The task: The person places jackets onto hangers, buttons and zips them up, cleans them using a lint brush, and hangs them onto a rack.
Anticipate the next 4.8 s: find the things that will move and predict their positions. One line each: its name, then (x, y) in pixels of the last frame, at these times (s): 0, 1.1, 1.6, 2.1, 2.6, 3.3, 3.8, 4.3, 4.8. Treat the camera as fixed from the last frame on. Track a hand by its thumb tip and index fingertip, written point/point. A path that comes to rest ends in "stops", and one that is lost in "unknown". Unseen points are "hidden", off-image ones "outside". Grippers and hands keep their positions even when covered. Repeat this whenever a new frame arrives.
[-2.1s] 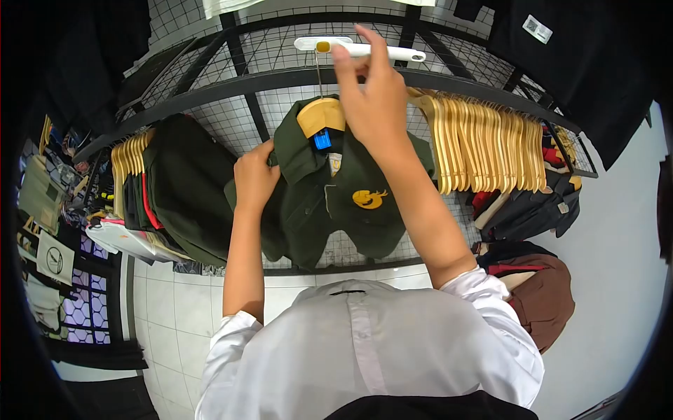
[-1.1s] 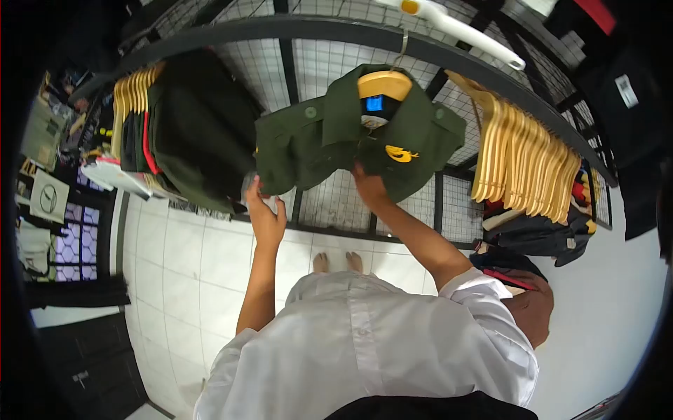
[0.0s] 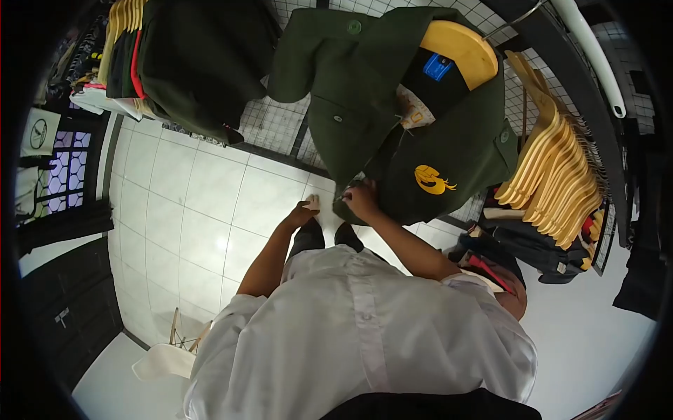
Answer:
dark green jacket with yellow emblem on wooden hanger: (394, 121) (381, 123) (384, 122) (378, 121) (380, 119) (391, 105) (388, 111) stops
left hand: (317, 213)/(309, 201) (312, 208)/(316, 206) (313, 209)/(316, 206) (306, 218)/(306, 215) (305, 214)/(299, 216) (368, 156)/(363, 140) (372, 158)/(366, 153) (369, 159)/(359, 156) (368, 164)/(358, 155)
right hand: (345, 197)/(347, 193) (331, 202)/(339, 193) (339, 195)/(342, 193) (381, 144)/(383, 141) (390, 140)/(395, 135) (368, 173)/(365, 160) (385, 165)/(381, 154) (399, 160)/(396, 156) (413, 153)/(414, 153)

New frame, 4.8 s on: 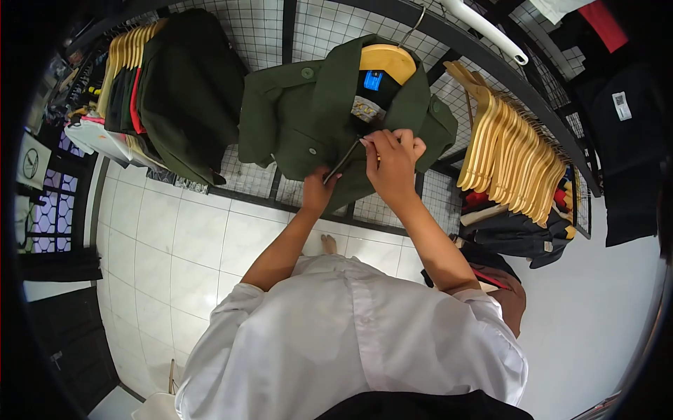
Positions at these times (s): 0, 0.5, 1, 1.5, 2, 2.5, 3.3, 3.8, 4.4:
dark green jacket with yellow emblem on wooden hanger: (347, 126) (349, 126) (343, 110) (321, 117) (325, 122) (340, 117) (323, 122) (314, 145) (298, 152)
white lint brush: (482, 25) (482, 25) (461, 6) (360, 103) (326, 150) (387, 144) (262, 191) (244, 222) (265, 208)
left hand: (340, 177)/(331, 172) (265, 112)/(246, 91) (253, 134)/(248, 126) (224, 162)/(211, 151) (213, 164)/(201, 149) (218, 154)/(203, 140) (216, 221)/(214, 222) (195, 258)/(193, 258) (174, 298)/(173, 292)
right hand: (370, 144)/(370, 142) (391, 129)/(392, 122) (470, 18)/(474, 9) (364, 123)/(380, 119) (337, 154)/(351, 152) (403, 138)/(408, 143) (275, 206)/(291, 192) (249, 234)/(263, 221) (244, 233)/(256, 227)

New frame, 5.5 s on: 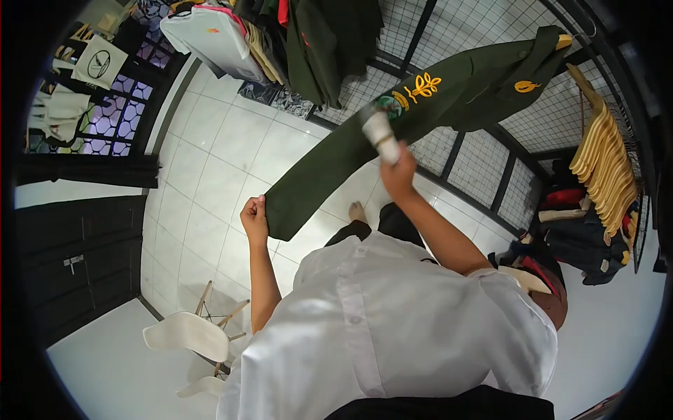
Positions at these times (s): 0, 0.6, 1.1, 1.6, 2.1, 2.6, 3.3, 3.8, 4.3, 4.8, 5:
dark green jacket with yellow emblem on wooden hanger: (473, 89) (479, 81) (511, 73) (506, 65) (494, 60) (492, 61) (487, 54) (490, 65) (491, 61) (496, 64) (499, 66)
white lint brush: (385, 142) (501, 125) (490, 91) (467, 103) (415, 109) (400, 103) (405, 151) (431, 118) (462, 98) (494, 81) (531, 97)
left hand: (261, 195)/(266, 208) (312, 220)/(306, 223) (494, 69)/(488, 46) (502, 82)/(491, 78) (483, 68)/(473, 64) (477, 67)/(468, 61) (467, 47)/(458, 41) (475, 58)/(465, 50) (475, 53)/(464, 44) (480, 50)/(471, 43) (481, 41)/(476, 24)
right hand: (378, 158)/(383, 146) (496, 127)/(483, 125) (501, 94)/(483, 95) (476, 107)/(455, 106) (426, 114)/(409, 117) (404, 104)/(395, 108) (408, 139)/(402, 155) (440, 113)/(421, 120) (465, 100)/(453, 103) (494, 88)/(490, 90) (527, 100)/(520, 102)

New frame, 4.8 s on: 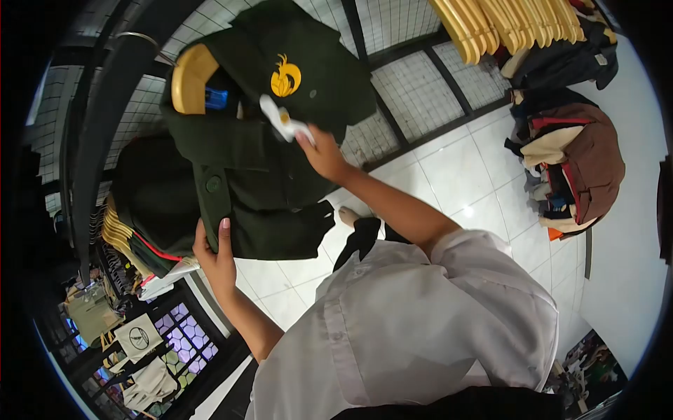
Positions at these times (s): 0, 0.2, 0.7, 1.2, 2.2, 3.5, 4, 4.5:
dark green jacket with yellow emblem on wooden hanger: (263, 131) (268, 127) (280, 90) (298, 92) (279, 120) (327, 82) stops
white lint brush: (291, 125) (329, 83) (378, 55) (362, 65) (400, 60) (376, 176) (374, 151) (366, 175)
left hand: (223, 219)/(217, 208) (212, 211)/(194, 199) (292, 63)/(256, 52) (276, 65)/(265, 58) (260, 108)/(256, 107) (234, 162)/(237, 152) (364, 179)/(363, 179) (352, 160)/(357, 165)
right hand: (298, 135)/(301, 134) (328, 100)/(331, 103) (379, 71)/(377, 74) (355, 78)/(360, 80) (396, 81)/(415, 84) (385, 177)/(384, 165) (397, 161)/(392, 150) (391, 181)/(392, 174)

